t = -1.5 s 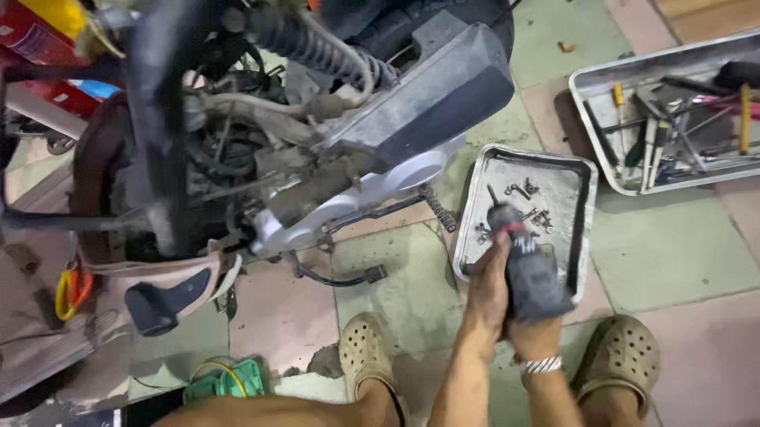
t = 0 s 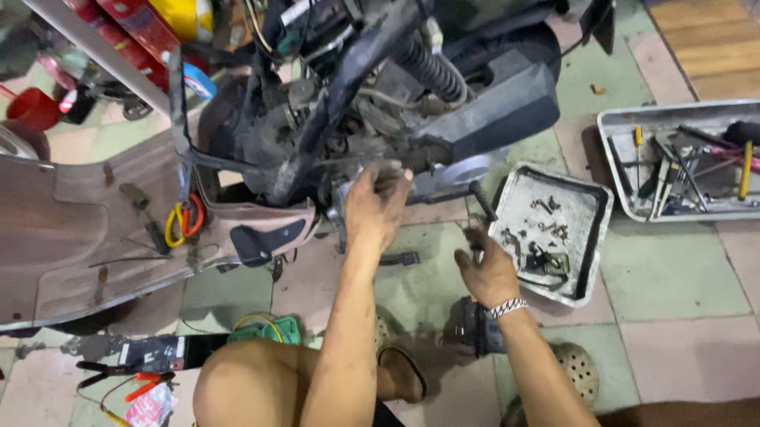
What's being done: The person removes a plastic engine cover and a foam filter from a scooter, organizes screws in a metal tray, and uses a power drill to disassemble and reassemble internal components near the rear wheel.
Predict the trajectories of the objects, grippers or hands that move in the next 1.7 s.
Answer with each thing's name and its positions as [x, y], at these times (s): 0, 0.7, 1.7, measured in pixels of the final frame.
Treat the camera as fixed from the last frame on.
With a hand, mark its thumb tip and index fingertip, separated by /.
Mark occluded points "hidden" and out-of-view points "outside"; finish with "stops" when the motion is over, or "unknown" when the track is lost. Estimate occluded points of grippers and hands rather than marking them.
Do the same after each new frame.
left hand: [412, 177]/[396, 172] [408, 151]/[399, 144] [411, 151]/[405, 144]
right hand: [463, 252]/[473, 231] [452, 284]/[458, 257] [457, 278]/[459, 249]

